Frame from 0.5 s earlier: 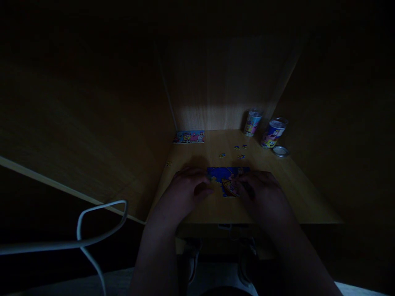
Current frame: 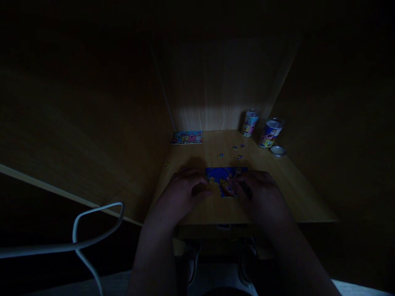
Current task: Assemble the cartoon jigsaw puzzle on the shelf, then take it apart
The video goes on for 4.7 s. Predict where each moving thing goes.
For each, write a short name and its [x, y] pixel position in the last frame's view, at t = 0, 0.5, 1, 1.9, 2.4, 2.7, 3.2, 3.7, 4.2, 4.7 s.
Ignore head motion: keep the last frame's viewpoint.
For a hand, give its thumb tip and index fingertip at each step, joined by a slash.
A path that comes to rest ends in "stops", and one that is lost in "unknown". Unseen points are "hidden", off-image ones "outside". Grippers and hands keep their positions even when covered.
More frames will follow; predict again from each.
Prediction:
yellow puzzle piece: [167, 165] [167, 165] [167, 165] [167, 165] [167, 165] [167, 165] hidden hidden hidden [202, 191]
left hand: [209, 193]/[208, 189] [210, 193]/[210, 188] [211, 192]/[209, 189] [210, 191]/[209, 185] [215, 189]/[211, 188] [217, 188]/[213, 188] [187, 174]/[189, 165] [168, 191]/[179, 178] [195, 189]/[202, 190] [194, 191]/[200, 191]

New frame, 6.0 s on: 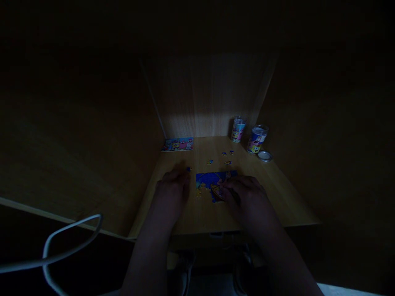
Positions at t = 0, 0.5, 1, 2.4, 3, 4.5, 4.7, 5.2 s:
blue puzzle piece: [188, 169] hidden hidden hidden hidden [180, 169] stops
blue and yellow puzzle piece: [224, 153] [224, 153] [224, 153] hidden [199, 181] [204, 200] stops
left hand: [186, 181]/[190, 175] [182, 189]/[193, 171] [193, 181]/[191, 170] [220, 156]/[224, 155] [203, 185]/[198, 181] [187, 195]/[198, 194] [191, 198]/[205, 194] [191, 201]/[205, 196]
right hand: [224, 189]/[222, 189] [235, 185]/[232, 184] [231, 185]/[231, 185] [235, 183]/[234, 183] [233, 184]/[233, 184] [207, 202]/[202, 198] [205, 203]/[200, 199] [204, 203]/[204, 205]

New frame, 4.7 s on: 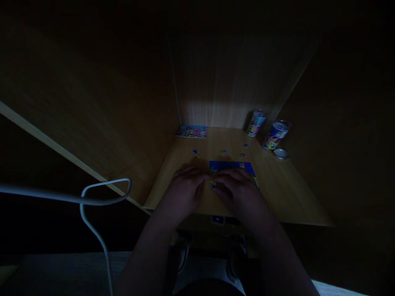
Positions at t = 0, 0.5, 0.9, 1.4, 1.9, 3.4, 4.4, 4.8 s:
dark multicolored puzzle piece: [245, 146] [245, 146] [245, 146] [245, 146] [245, 146] [235, 146] [217, 182] [217, 186]
left hand: [203, 181]/[217, 179] [203, 184]/[217, 181] [203, 184]/[216, 183] [202, 183]/[214, 182] [204, 190]/[216, 190] [204, 186]/[214, 187] [203, 189]/[216, 192] [204, 189]/[217, 192]
right hand: [216, 187]/[212, 183] [215, 188]/[215, 189] [215, 188]/[213, 190] [232, 181]/[220, 178] [241, 175]/[233, 172] [231, 145]/[232, 143] [220, 188]/[219, 184] [217, 190]/[216, 185]

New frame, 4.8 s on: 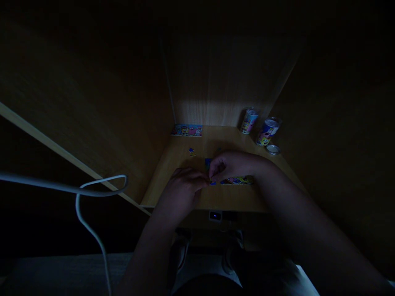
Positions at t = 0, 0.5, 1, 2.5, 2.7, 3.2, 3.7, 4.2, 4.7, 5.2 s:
left hand: [200, 186]/[213, 188] [200, 186]/[212, 189] [199, 185]/[210, 189] [199, 175]/[204, 170] [197, 171]/[198, 163] [190, 169]/[192, 159] [195, 167]/[195, 155] [197, 166]/[196, 155] [193, 163]/[182, 151] [197, 166]/[196, 151]
right hand: [212, 185]/[211, 181] [212, 186]/[213, 180] [212, 186]/[215, 179] [231, 143]/[227, 144] [232, 144]/[227, 144] [240, 143]/[239, 143] [231, 141]/[233, 147] [230, 146]/[228, 148] [232, 143]/[229, 145] [237, 141]/[235, 143]

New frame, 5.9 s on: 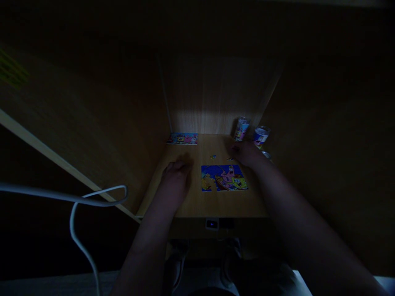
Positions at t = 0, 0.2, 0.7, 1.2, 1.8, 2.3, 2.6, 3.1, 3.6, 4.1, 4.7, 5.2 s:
blue puzzle piece: [186, 166] [186, 168] [189, 170] [194, 173] [213, 178] [213, 179] [215, 183] [212, 186] [212, 187] [212, 187] [211, 183] [211, 184]
left hand: [182, 179]/[192, 167] [180, 176]/[189, 163] [187, 172]/[187, 171] [191, 175]/[193, 175] [211, 179]/[215, 176] [209, 193]/[210, 193] stops
right hand: [232, 151]/[230, 153] [232, 152]/[229, 153] [229, 152]/[228, 153] [223, 154]/[221, 156] [214, 181]/[213, 177] [215, 185]/[216, 182] [214, 188]/[215, 185] [213, 191]/[211, 185] [215, 196]/[213, 186] [214, 198]/[212, 188] [211, 189]/[214, 185] [213, 190]/[213, 185]

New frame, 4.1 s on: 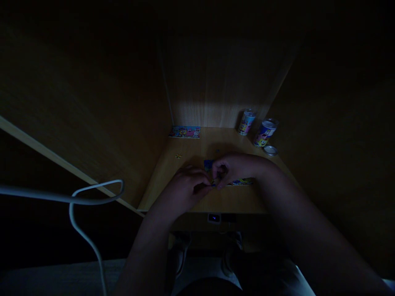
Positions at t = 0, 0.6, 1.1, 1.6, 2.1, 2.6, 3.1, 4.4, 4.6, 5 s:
blue puzzle piece: [215, 182] [214, 178] [214, 179] [213, 178] [213, 172] [217, 178] [216, 181] stops
left hand: [211, 188]/[213, 190] [212, 188]/[214, 189] [212, 187]/[215, 189] [212, 187]/[215, 189] [211, 187]/[213, 189] [211, 187]/[214, 189] [210, 187]/[214, 189] [211, 187]/[215, 188] [208, 182]/[214, 182] [184, 172]/[186, 158]
right hand: [217, 193]/[214, 182] [213, 185]/[217, 180] [215, 186]/[216, 180] [217, 184]/[212, 182] [215, 176]/[211, 172] [217, 182]/[215, 179] [216, 186]/[216, 182] [211, 165]/[216, 167] [227, 137]/[228, 142] [238, 147]/[238, 147]

